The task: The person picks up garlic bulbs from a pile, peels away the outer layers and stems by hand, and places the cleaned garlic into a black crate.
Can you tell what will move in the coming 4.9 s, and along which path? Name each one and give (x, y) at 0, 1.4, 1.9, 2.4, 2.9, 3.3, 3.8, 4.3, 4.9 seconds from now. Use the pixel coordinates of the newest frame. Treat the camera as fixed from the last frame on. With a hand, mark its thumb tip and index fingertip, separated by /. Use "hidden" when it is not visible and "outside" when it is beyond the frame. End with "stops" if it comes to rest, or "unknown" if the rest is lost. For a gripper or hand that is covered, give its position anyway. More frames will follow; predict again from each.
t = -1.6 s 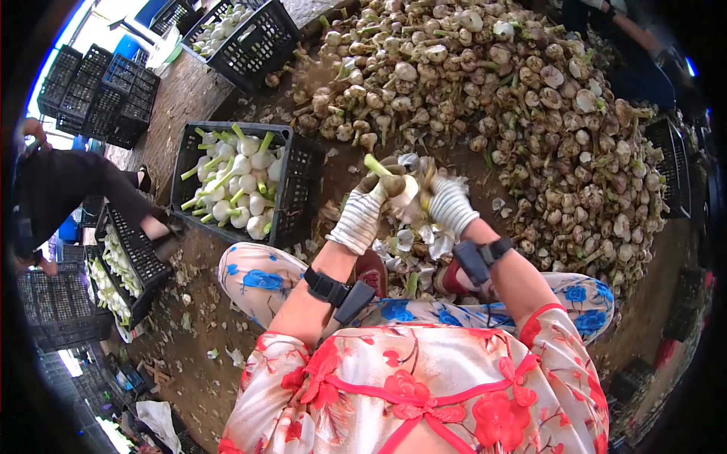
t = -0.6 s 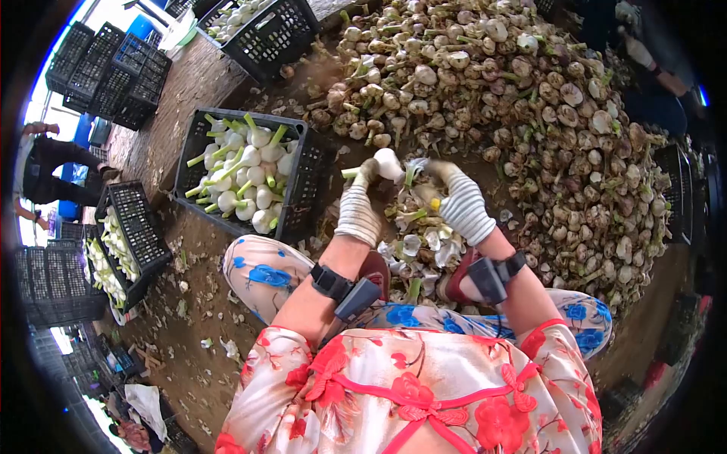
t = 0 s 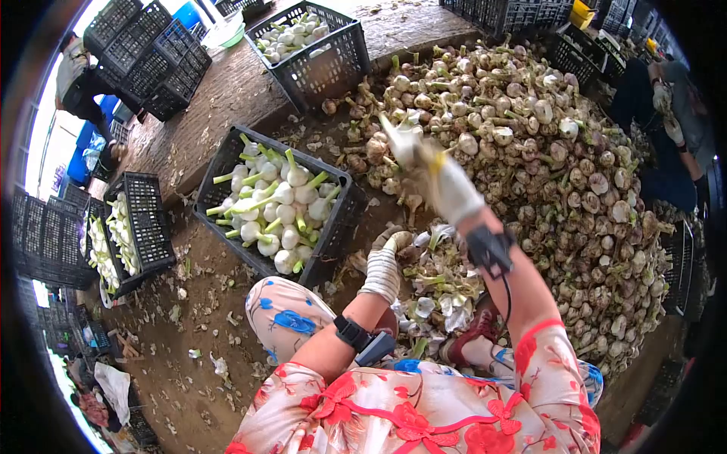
garlic bulb with green stem: hidden (421, 242) (437, 259) (435, 262) (450, 269) (426, 257) (407, 243) (285, 211) (289, 219)
left hand: (402, 235)/(400, 228) (429, 243)/(432, 229) (434, 249)/(448, 247) (437, 251)/(457, 262) (463, 296)/(464, 264) (444, 258)/(446, 248) (402, 231)/(418, 228) (308, 220)/(341, 211) (406, 235)/(401, 220)
right hand: (428, 153)/(416, 153) (466, 233)/(454, 235) (460, 258)/(453, 254) (466, 261)/(463, 248) (481, 240)/(474, 235) (482, 262)/(475, 254) (456, 274)/(460, 249) (466, 258)/(467, 250) (464, 195)/(475, 185)

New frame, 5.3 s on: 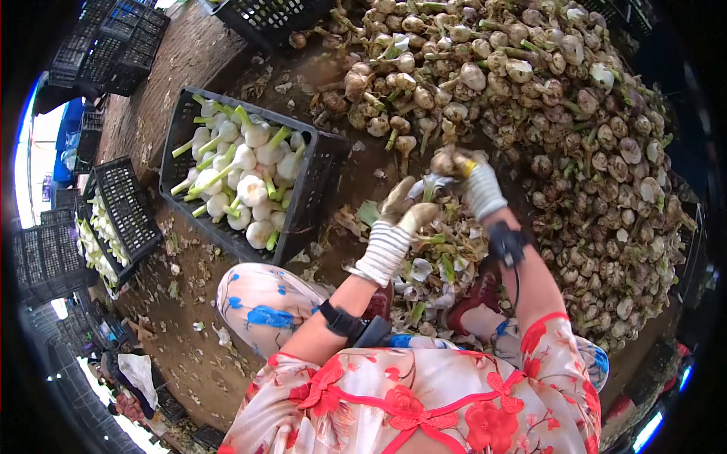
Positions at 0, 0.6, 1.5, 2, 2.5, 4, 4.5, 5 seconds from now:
garlic bulb with green stem: (446, 162) (450, 266) (459, 278) (461, 276) (452, 275) (476, 284) (468, 275) (427, 268)
left hand: (425, 210)/(409, 184) (436, 261)/(458, 240) (451, 275)/(465, 249) (457, 270)/(475, 247) (443, 250)/(485, 267) (472, 297)/(484, 259) (459, 278)/(468, 242) (406, 232)/(443, 225)
right hand: (453, 156)/(453, 150) (472, 252)/(462, 236) (481, 262)/(467, 252) (483, 270)/(472, 260) (490, 260)/(481, 241) (499, 285)/(493, 268) (492, 227)/(493, 211) (493, 243)/(498, 227)

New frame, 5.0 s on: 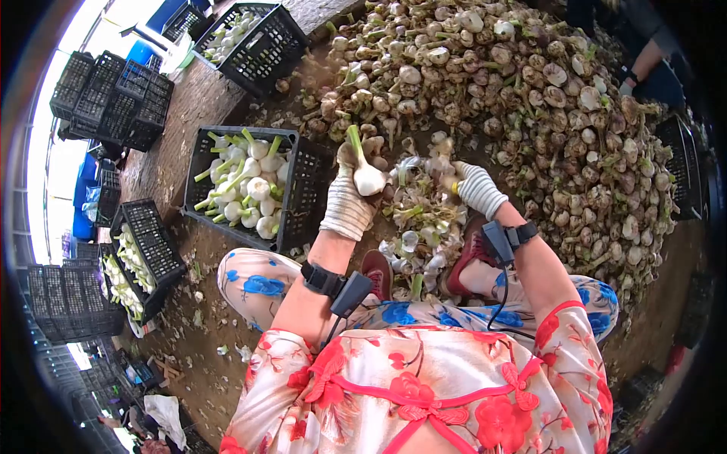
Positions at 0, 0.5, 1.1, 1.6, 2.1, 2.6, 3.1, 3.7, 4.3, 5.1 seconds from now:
garlic bulb with green stem: (368, 178) (396, 197) (396, 202) (397, 179) (401, 176) (401, 171) (394, 179) (364, 174) (319, 176) hidden
left hand: (341, 147)/(372, 146) (380, 154)/(401, 152) (377, 153)/(415, 164) (400, 177)/(403, 163) (418, 189)/(388, 151) (405, 180)/(395, 153) (380, 174)/(408, 165) (344, 153)/(365, 156) (290, 148)/(300, 151) (333, 140)/(329, 129)
right hand: (447, 181)/(450, 171) (410, 177)/(405, 176) (417, 185)/(407, 188) (421, 165)/(419, 157) (424, 170)/(417, 158) (435, 164)/(428, 144) (431, 157)/(418, 140) (427, 210)/(428, 200) (430, 202)/(435, 201) (439, 117)/(444, 101)

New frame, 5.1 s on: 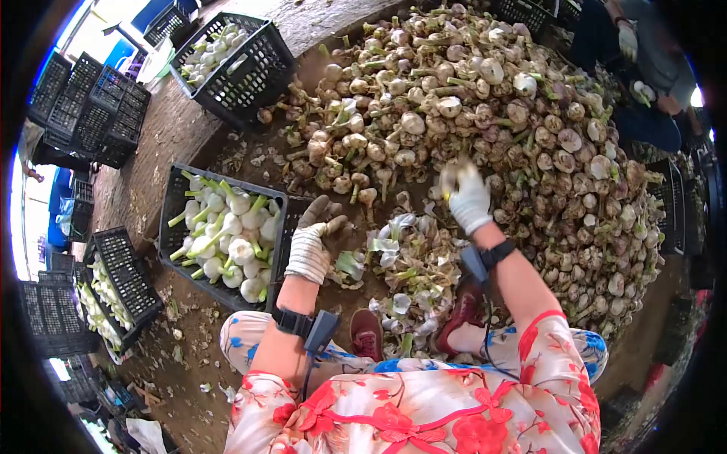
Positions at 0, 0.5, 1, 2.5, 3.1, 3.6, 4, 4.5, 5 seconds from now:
garlic bulb with green stem: hidden (439, 125) (407, 268) (397, 277) (392, 286) (370, 257) (369, 261) (338, 229) hidden
left hand: (331, 216)/(325, 199) (351, 219)/(343, 199) (388, 260)/(400, 239) (397, 292)/(396, 254) (384, 276)/(390, 257) (343, 241)/(362, 242) (348, 243)/(369, 253) (318, 223)/(331, 220) (325, 209)/(333, 210)
right hand: (447, 184)/(453, 165) (434, 130)/(438, 123) (413, 254)/(406, 247) (442, 271)/(431, 262) (428, 260)/(430, 253) (416, 293)/(417, 278) (405, 281)/(407, 268) (424, 283)/(427, 274) (428, 218)/(426, 197)

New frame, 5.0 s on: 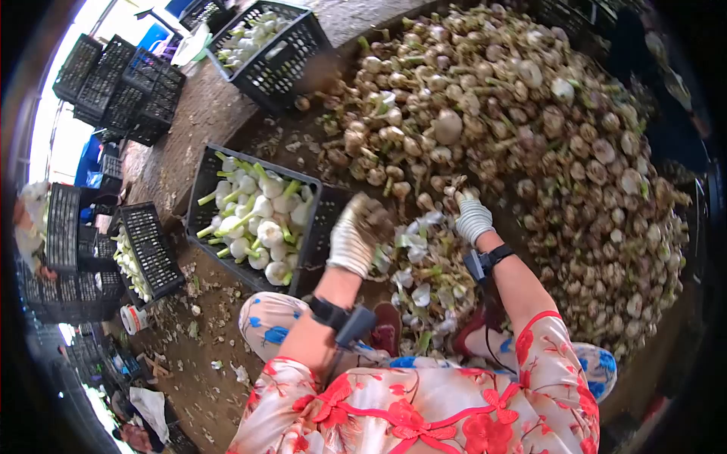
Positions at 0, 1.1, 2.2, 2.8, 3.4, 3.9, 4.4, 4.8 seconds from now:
garlic bulb with green stem: hidden (438, 251) (412, 231) (444, 263) (417, 247) (423, 252) (388, 215) (259, 210)
left hand: (359, 198)/(366, 200) (427, 270)/(451, 258) (434, 285)/(411, 238) (428, 321)/(447, 280) (404, 263)/(410, 251) (416, 265)/(420, 256) (362, 227)/(382, 230) (317, 225)/(333, 228)
right hand: (459, 217)/(459, 196) (463, 268)/(454, 255) (449, 277)/(441, 263) (471, 254)/(464, 240) (467, 261)/(468, 258) (451, 266)/(456, 259) (483, 266)/(485, 248) (490, 226)/(499, 223)

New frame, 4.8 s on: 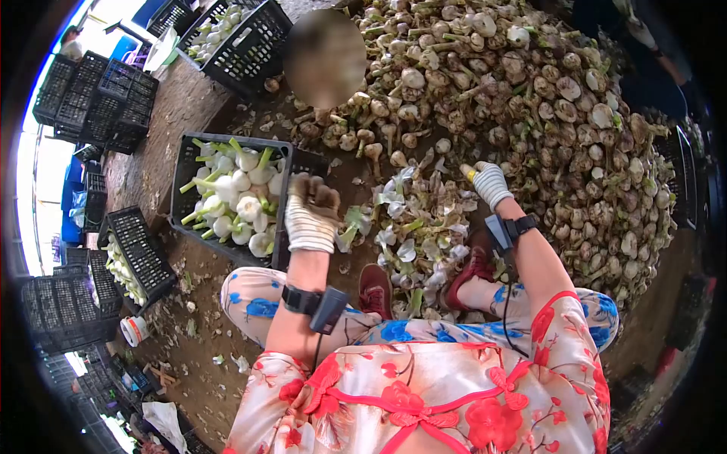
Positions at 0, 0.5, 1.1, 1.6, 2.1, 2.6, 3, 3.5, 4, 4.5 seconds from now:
garlic bulb with green stem: hidden hidden (393, 195) (419, 208) (417, 211) (428, 220) (456, 202) (445, 214) (443, 225) (421, 203)
left hand: (289, 179)/(304, 180) (363, 181)/(358, 173) (390, 194)/(386, 177) (408, 201)/(423, 204) (410, 214)/(419, 191) (415, 200)/(441, 209) (459, 201)/(454, 184) (452, 218)/(450, 192) (443, 224)/(447, 192) (437, 204)/(428, 183)
right hand: (464, 170)/(473, 168) (453, 115)/(471, 115) (405, 175)/(397, 182) (438, 185)/(430, 192) (431, 206)/(423, 200) (443, 220)/(442, 198) (481, 209)/(472, 201) (466, 187)/(467, 178) (461, 204)/(455, 207) (447, 200)/(452, 198)

